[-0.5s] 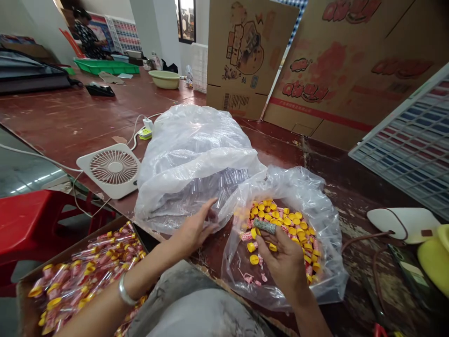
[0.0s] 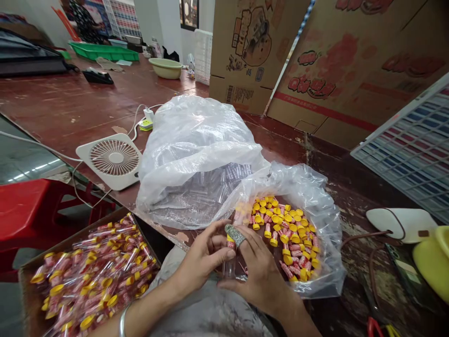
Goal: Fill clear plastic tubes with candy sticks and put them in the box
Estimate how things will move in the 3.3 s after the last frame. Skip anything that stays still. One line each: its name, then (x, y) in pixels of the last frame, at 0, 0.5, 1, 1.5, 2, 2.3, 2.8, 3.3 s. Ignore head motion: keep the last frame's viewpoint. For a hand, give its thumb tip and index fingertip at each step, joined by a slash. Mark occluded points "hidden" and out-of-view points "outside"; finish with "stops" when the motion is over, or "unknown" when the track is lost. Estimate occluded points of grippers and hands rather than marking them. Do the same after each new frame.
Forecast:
clear plastic tube: (229, 260) (225, 257) (221, 254) (217, 251) (218, 249) (220, 249) (216, 245) (214, 241)
pink candy stick with yellow cap: (230, 242) (226, 242) (222, 243) (218, 243) (219, 242) (221, 242) (217, 239) (214, 234)
clear plastic tube: hidden hidden hidden (233, 253) (233, 248) (237, 252) (230, 245) (224, 241)
pink candy stick with yellow cap: hidden hidden hidden (239, 238) (236, 235) (239, 238) (231, 234) (231, 237)
left hand: (237, 250)/(233, 222) (213, 207)/(215, 203) (203, 211)/(200, 208) (239, 251)/(239, 250) (240, 248)/(236, 248) (240, 247)/(237, 249) (235, 244)/(239, 241) (236, 253)/(227, 241)
right hand: (220, 271)/(229, 238) (273, 234)/(276, 232) (259, 238)/(257, 240) (238, 252)/(240, 236) (226, 256)/(239, 235) (228, 256)/(239, 237) (263, 229)/(265, 231) (243, 232)/(244, 234)

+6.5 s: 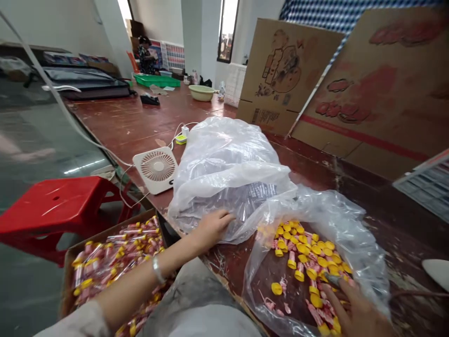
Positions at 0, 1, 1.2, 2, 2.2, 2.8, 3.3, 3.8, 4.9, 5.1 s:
clear plastic tube: hidden (240, 249) (250, 263) (263, 284) (269, 283) (253, 278) (241, 274) (248, 272) (232, 222) (240, 247)
pink candy stick with yellow cap: hidden hidden hidden (266, 270) (270, 272) (255, 269) (243, 267) (250, 265) (233, 215) (240, 240)
clear plastic tube: hidden hidden hidden hidden hidden hidden (263, 275) (267, 278) (242, 224) (250, 249)
pink candy stick with yellow cap: hidden hidden hidden hidden hidden hidden (286, 280) (272, 264) (243, 215) (250, 237)
pink candy stick with yellow cap: hidden hidden hidden hidden hidden hidden hidden hidden (297, 270) (275, 279)
left hand: (228, 222)/(234, 221) (246, 258)/(240, 257) (259, 275)/(251, 262) (277, 286)/(273, 283) (285, 287)/(277, 285) (242, 212)/(237, 210) (262, 280)/(260, 272) (278, 276)/(273, 283) (253, 220)/(248, 223) (263, 244)/(257, 248)

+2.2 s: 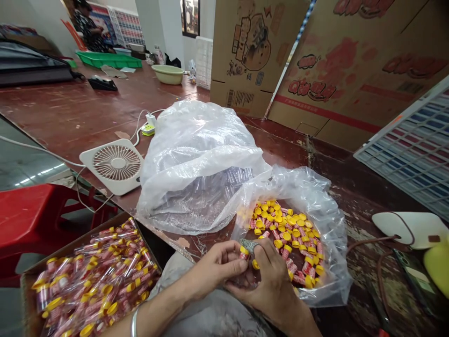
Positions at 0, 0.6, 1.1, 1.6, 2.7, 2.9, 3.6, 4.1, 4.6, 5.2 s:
cardboard box of filled candy tubes: (91, 281) (91, 281) (91, 281) (91, 281) (91, 281) (91, 281) (91, 281) (75, 304) (97, 293) (99, 291)
clear plastic tube: (242, 265) (227, 263) (217, 261) (222, 259) (205, 212) (213, 236) (198, 282) hidden hidden hidden
pink candy stick with yellow cap: (243, 254) (229, 254) (219, 254) (223, 251) (206, 204) (213, 229) (199, 267) (42, 326) hidden hidden
clear plastic tube: hidden hidden (239, 258) (240, 261) (216, 212) (223, 236) (209, 285) hidden hidden hidden
pink candy stick with yellow cap: hidden hidden (259, 258) (245, 246) (216, 204) (223, 225) (211, 262) (51, 313) hidden hidden
clear plastic tube: hidden hidden hidden hidden hidden (233, 229) (226, 270) hidden hidden hidden
pink candy stick with yellow cap: hidden hidden hidden hidden (271, 245) (247, 260) (225, 281) hidden hidden hidden
left hand: (254, 266)/(249, 265) (219, 200)/(215, 198) (237, 263)/(237, 255) (249, 257)/(247, 263) (226, 207)/(223, 210) (235, 228)/(231, 233) (219, 271)/(226, 269) (64, 305)/(64, 302) outside/(24, 335) outside
right hand: (228, 274)/(242, 257) (289, 260)/(290, 259) (273, 252)/(272, 261) (236, 274)/(251, 255) (275, 250)/(276, 257) (260, 264)/(261, 269) (225, 278)/(221, 248) (142, 275)/(146, 263) (156, 279)/(161, 268) (157, 279)/(161, 268)

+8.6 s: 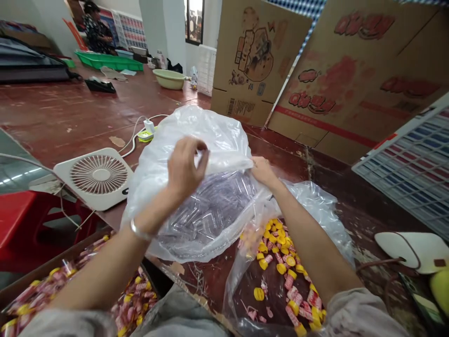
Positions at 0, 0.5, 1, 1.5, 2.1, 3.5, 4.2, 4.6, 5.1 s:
large plastic bag of clear tubes: (196, 183) (190, 193) (198, 195) stops
small plastic bag of candy sticks: (284, 264) (284, 264) (284, 264) (282, 249) (287, 260) (299, 272) stops
clear plastic tube: hidden hidden hidden hidden hidden (250, 325) (218, 283) (235, 319) (205, 266)
pink candy stick with yellow cap: hidden hidden hidden hidden hidden (251, 306) (225, 277) (242, 313) (209, 260)
clear plastic tube: hidden hidden hidden hidden hidden hidden hidden (255, 336) (214, 262)
pink candy stick with yellow cap: hidden hidden hidden hidden hidden hidden hidden (258, 313) (217, 254)
left hand: (209, 160)/(210, 157) (233, 278)/(240, 271) (194, 263)/(207, 257) (198, 262)/(203, 252) (198, 262)/(199, 243) (262, 321)/(250, 308) (237, 286)/(237, 273) (266, 336)/(263, 328) (217, 267)/(217, 263)
right hand: (242, 167)/(241, 169) (233, 174)/(235, 176) (312, 260)/(318, 268) (335, 296)/(348, 304) (348, 331)/outside outside/(267, 293) (310, 319)/(315, 309) outside/(262, 308) (285, 312)/(293, 288)

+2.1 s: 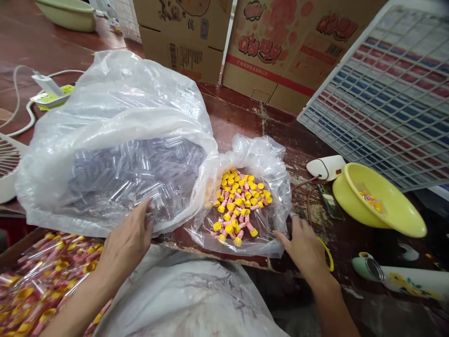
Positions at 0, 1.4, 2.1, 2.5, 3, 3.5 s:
clear plastic tube: hidden (199, 243) (172, 226) (182, 242) (158, 218) (132, 207)
pink candy stick with yellow cap: hidden (200, 230) (178, 220) (188, 236) (161, 212) (135, 202)
clear plastic tube: hidden hidden hidden (199, 246) (167, 212) (145, 202)
pink candy stick with yellow cap: hidden hidden hidden (201, 231) (169, 206) (147, 196)
left hand: (153, 218)/(152, 204) (204, 235)/(199, 232) (189, 223)/(190, 215) (206, 242)/(208, 240) (170, 215)/(171, 213) (158, 200)/(156, 198)
right hand: (277, 227)/(285, 227) (203, 253)/(213, 219) (247, 225)/(252, 218) (198, 258)/(204, 227) (229, 226)/(236, 211) (258, 216)/(258, 220)

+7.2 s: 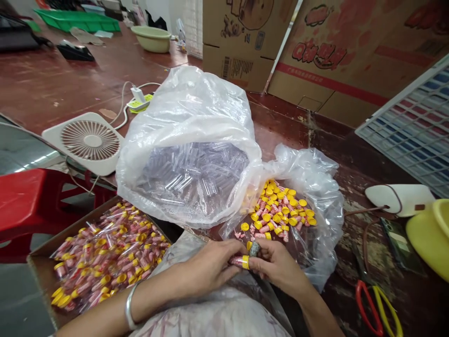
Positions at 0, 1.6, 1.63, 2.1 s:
clear plastic tube: (233, 260) (214, 244) (213, 244) (169, 248)
pink candy stick with yellow cap: (242, 262) (214, 237) (213, 237) (172, 244)
clear plastic tube: hidden (235, 243) (235, 243) (192, 248)
pink candy stick with yellow cap: hidden (248, 248) (247, 247) (199, 251)
left hand: (236, 263)/(244, 258) (236, 241)/(238, 237) (236, 242)/(239, 238) (193, 250)/(196, 246)
right hand: (245, 256)/(252, 259) (253, 247)/(254, 244) (251, 246)/(255, 247) (257, 242)/(260, 244)

